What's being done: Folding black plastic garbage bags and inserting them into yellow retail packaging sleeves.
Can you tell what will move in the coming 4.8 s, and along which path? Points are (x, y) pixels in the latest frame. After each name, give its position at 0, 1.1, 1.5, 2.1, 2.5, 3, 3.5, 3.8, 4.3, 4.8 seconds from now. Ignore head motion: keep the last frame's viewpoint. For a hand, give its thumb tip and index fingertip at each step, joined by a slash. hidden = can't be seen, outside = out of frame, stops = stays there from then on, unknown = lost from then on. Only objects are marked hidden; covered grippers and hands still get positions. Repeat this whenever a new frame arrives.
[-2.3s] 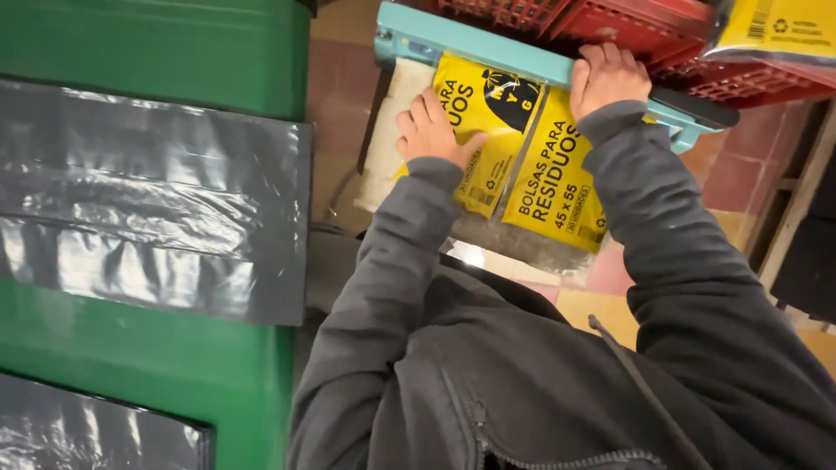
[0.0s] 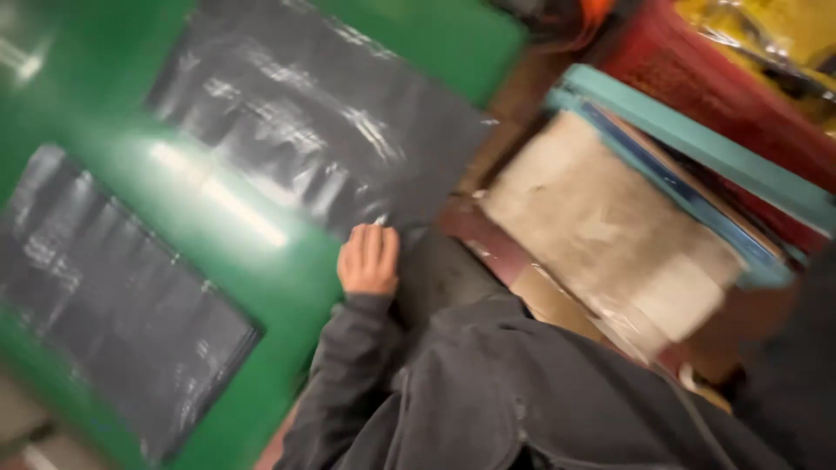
stack of black garbage bags: (313, 117) (349, 154) (323, 154) (369, 171) (376, 165) (374, 163) (404, 155) (376, 177) (337, 203) (337, 203)
stack of black garbage bags: (118, 307) (118, 307) (118, 307) (118, 307) (118, 307) (118, 307) (118, 307) (118, 307) (155, 324) (153, 286)
left hand: (382, 244)/(383, 222) (292, 189)/(287, 190) (295, 191)/(291, 200) (287, 208)/(274, 206) (374, 205)/(330, 173) (377, 232)/(374, 229) (359, 174)/(351, 177) (339, 205)/(319, 202) (283, 379)/(223, 363) (203, 402)/(188, 398)

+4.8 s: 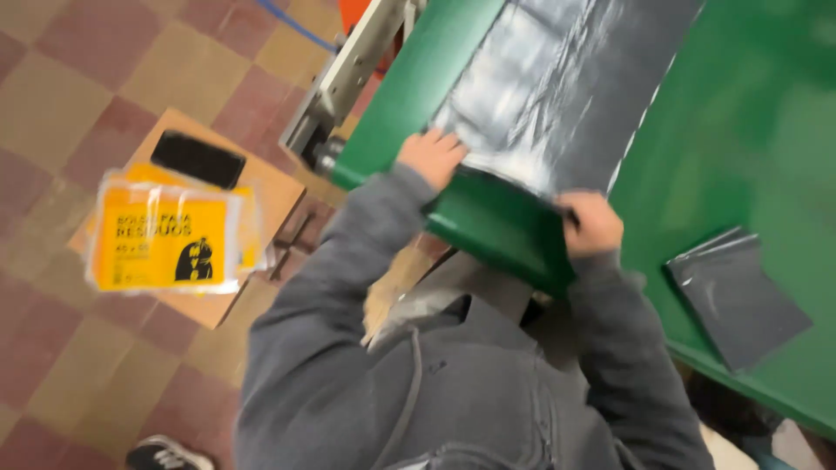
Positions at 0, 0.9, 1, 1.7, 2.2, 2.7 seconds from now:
stack of black garbage bags: (568, 85) (615, 138) (616, 143) (607, 149) (544, 122) (530, 168)
left hand: (460, 162)/(467, 149) (532, 55)/(527, 50) (536, 55)/(528, 52) (536, 33)/(538, 28) (537, 107)/(556, 53) (481, 208)/(492, 173)
right hand: (570, 211)/(562, 197) (691, 67)/(731, 33) (686, 73)/(720, 48) (661, 177)/(662, 162) (558, 98)/(569, 59) (530, 221)/(565, 171)

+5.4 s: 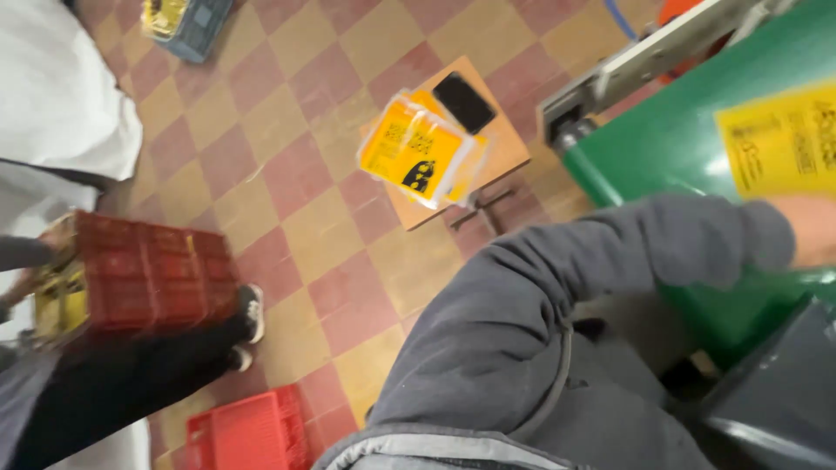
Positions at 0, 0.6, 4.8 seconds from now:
yellow packaging sleeve: (781, 144) (833, 236) outside
yellow packaging sleeve: (414, 150) (414, 150) (447, 107)
left hand: outside (758, 288)/(763, 278) (463, 123)/(461, 129)
right hand: (809, 436)/(791, 429) (796, 449)/(809, 425) outside

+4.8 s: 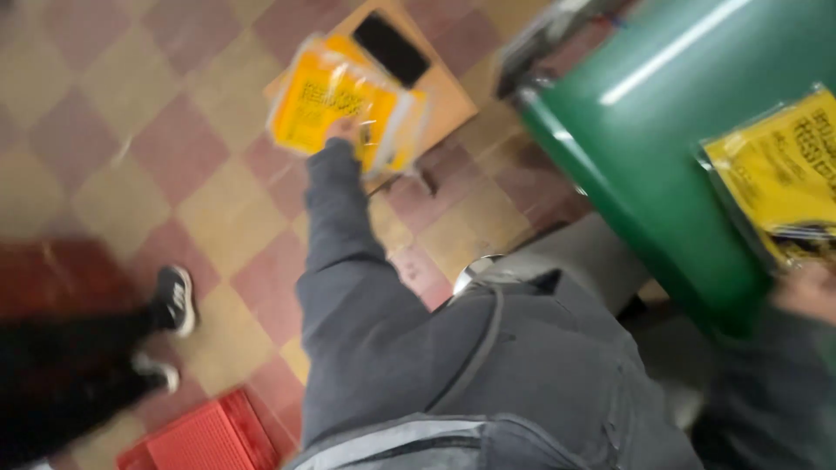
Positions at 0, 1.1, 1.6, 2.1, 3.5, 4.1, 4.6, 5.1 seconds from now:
stack of black garbage bags: hidden (770, 388) (760, 357) (737, 309) outside outside hidden hidden
yellow packaging sleeve: (333, 104) outside outside outside outside outside outside outside
left hand: (361, 111)/(361, 116) (777, 291)/(804, 273) (813, 282)/(818, 271) outside outside outside outside outside
right hand: (797, 266)/(811, 256) (775, 425)/(777, 413) (753, 397)/(771, 384) (746, 329)/(765, 308) outside outside outside outside

